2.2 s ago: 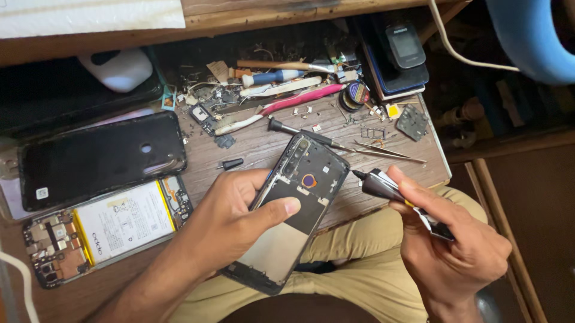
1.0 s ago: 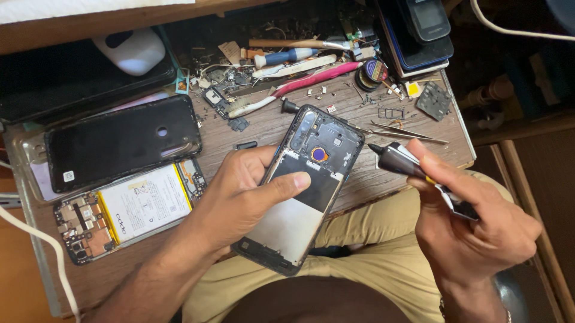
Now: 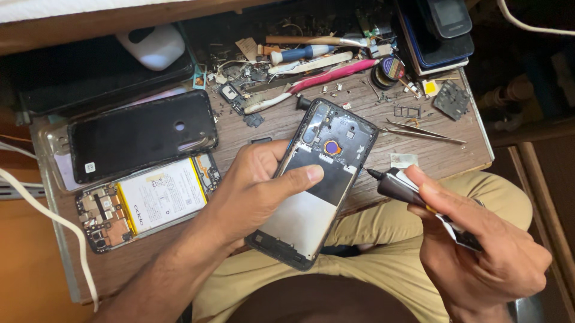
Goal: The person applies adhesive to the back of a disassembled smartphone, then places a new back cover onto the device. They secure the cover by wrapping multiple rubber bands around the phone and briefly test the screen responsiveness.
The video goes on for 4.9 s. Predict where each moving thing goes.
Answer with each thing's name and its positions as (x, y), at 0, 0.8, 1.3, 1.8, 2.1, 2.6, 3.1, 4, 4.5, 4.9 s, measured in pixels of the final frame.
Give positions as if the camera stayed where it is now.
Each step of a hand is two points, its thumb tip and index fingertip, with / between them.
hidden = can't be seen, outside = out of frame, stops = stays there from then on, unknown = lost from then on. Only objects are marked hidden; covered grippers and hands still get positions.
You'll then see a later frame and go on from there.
smartphone body: (314, 186) (314, 180) (313, 180) (311, 180) (310, 179) (308, 178) (304, 178) (292, 175) stops
black adhesive tube: (424, 205) (416, 217) (414, 216) (406, 230) (402, 238) (399, 246) (396, 255) (404, 254) (392, 259) (385, 254)
left hand: (316, 174)/(328, 172) (317, 168)/(329, 165) (315, 167)/(327, 164) (314, 166)/(325, 160) (313, 165)/(323, 161) (310, 165)/(317, 163) (305, 165)/(312, 164) (292, 164)/(304, 161) (286, 163)/(300, 156) (293, 163)/(303, 167)
right hand: (426, 190)/(433, 174) (420, 210)/(424, 191) (422, 205)/(421, 187) (407, 231)/(407, 202) (408, 246)/(406, 210) (409, 267)/(401, 226) (412, 287)/(397, 237) (441, 272)/(422, 250) (428, 269)/(410, 250) (424, 266)/(403, 247)

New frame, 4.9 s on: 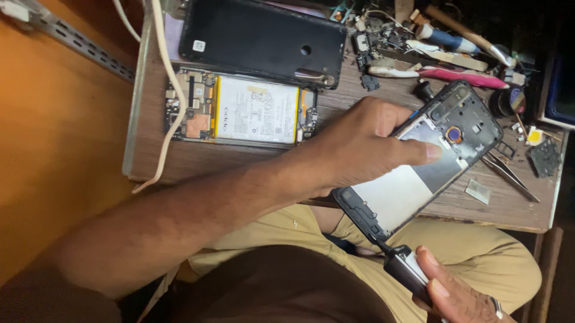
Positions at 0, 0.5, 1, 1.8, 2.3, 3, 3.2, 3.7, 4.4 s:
smartphone body: (419, 162) (415, 170) (414, 175) (412, 177) (405, 181) (403, 186) (401, 187) (398, 187) (393, 189)
black adhesive tube: (414, 278) (413, 268) (408, 261) (406, 246) (404, 245) (415, 242) (406, 238) (407, 238) (425, 233)
left hand: (437, 152)/(432, 161) (429, 166)/(403, 169) (429, 167)/(411, 173) (424, 111)/(414, 127) (400, 105)/(427, 84) (405, 112)/(425, 101) (401, 118)/(417, 90) (390, 114)/(415, 93) (392, 113)/(415, 95)
right hand: (447, 307)/(440, 281) (443, 298)/(430, 270) (438, 293)/(420, 265) (434, 291)/(418, 252) (425, 293)/(413, 249) (445, 246)/(427, 221) (424, 287)/(420, 243) (417, 271)/(423, 227) (427, 263)/(433, 217)

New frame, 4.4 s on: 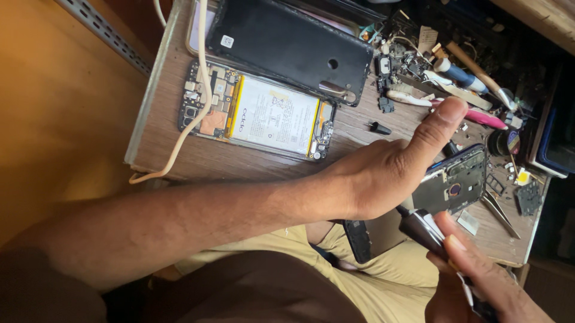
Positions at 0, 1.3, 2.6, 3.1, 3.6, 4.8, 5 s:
smartphone body: (420, 203) (417, 203) (417, 211) (437, 192) (461, 134) (225, 185) (229, 206)
black adhesive tube: (439, 249) (449, 244) (488, 232) outside (478, 232) (470, 256) (470, 256)
purple phone back cover with black inside: (290, 50) (290, 50) (290, 50) (290, 50) (290, 50) (380, 67) (481, 117)
left hand: (447, 129)/(443, 111) (444, 135)/(407, 201) (454, 139)/(406, 198) (443, 95)/(431, 101) (406, 33)/(477, 97) (68, 148)/(221, 133) (56, 163)/(229, 148)
right hand: (438, 277)/(452, 233) (453, 286)/(467, 231) (486, 239)/(507, 237) outside (478, 226)/(506, 211) (456, 107)/(454, 96) (551, 183)/(543, 170)

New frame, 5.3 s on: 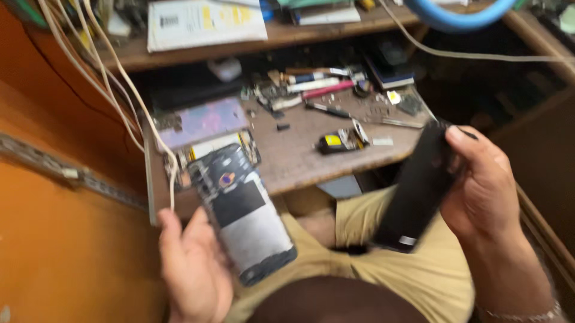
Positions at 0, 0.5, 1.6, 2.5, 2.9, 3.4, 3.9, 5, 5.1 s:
smartphone body: (243, 214) (297, 252) (297, 248) (304, 243) (303, 239) (315, 232) (342, 277) (337, 275) (334, 280)
purple phone back cover with black inside: (420, 187) (418, 291) (315, 224) (312, 229) (309, 228) (316, 223) (340, 275) (331, 269) (328, 273)
left hand: (163, 212)/(240, 192) (223, 252)/(299, 218) (243, 277)/(302, 215) (258, 275)/(298, 220) (299, 260)/(305, 225) (309, 264)/(307, 229) (307, 283)/(305, 267) (339, 309)/(361, 277) (339, 308)/(354, 281)
right hand: (454, 136)/(442, 141) (429, 302)/(382, 282) (307, 281)/(318, 221) (307, 287)/(316, 224) (313, 290)/(319, 224) (355, 264)/(343, 242) (385, 291)/(378, 269) (377, 258)/(357, 257) (375, 263)/(354, 267)

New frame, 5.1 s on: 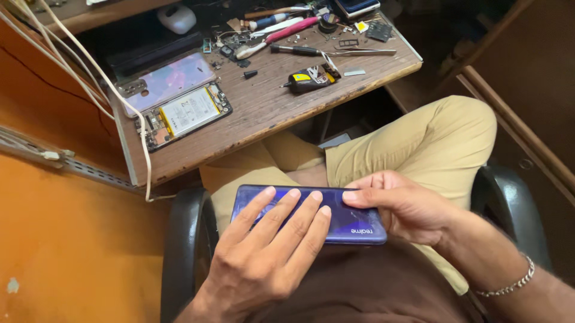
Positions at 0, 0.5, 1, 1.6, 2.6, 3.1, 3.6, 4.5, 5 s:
smartphone body: (309, 214) (320, 222) (321, 227) (326, 230) (273, 159) (270, 150) (268, 144) (234, 159) (225, 158)
purple phone back cover with black inside: (309, 215) (325, 228) (326, 231) (335, 234) hidden hidden hidden hidden hidden
pinkish-red rubber band: hidden hidden hidden hidden hidden hidden hidden (146, 21) (256, 91)
left hand: (310, 233)/(320, 204) (294, 232)/(311, 212) (296, 236)/(311, 218) (303, 246)/(325, 217) (279, 187)/(287, 157) unknown
right hand: (352, 196)/(334, 206) (362, 226)/(350, 200) (361, 228)/(348, 213) (358, 227)/(349, 211) (232, 64)/(189, 36) outside outside (164, 23)/(155, 16) (265, 93)/(251, 81)

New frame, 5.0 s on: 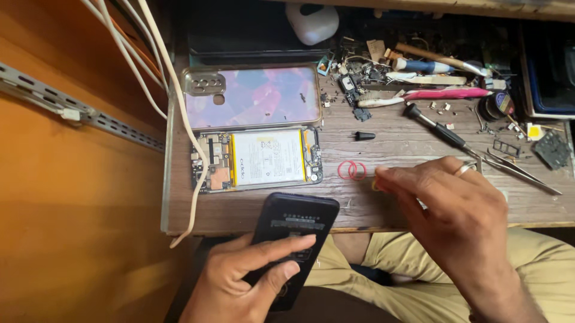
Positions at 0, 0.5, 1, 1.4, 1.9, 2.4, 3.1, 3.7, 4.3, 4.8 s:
smartphone body: (289, 249) (287, 245) (292, 240) (302, 239) (336, 253) (392, 315) (394, 312) (423, 317) outside outside
purple phone back cover with black inside: hidden hidden hidden hidden hidden (400, 314) hidden hidden outside outside
pinkish-red rubber band: (377, 183) (349, 205) (352, 201) (338, 261) (360, 307) outside (385, 311) (407, 317) outside outside
yellow rubber band: (375, 187) (374, 199) (374, 203) stops
left hand: (292, 267)/(305, 239) (292, 261)/(304, 236) (291, 257)/(305, 236) (321, 286)/(319, 240) (339, 284)/(348, 277) outside outside outside outside outside
right hand: (387, 191)/(381, 171) (386, 198)/(381, 187) (368, 220)/(359, 200) (352, 262)/(355, 254) (371, 308)/(371, 297) outside/(472, 291) outside outside outside outside

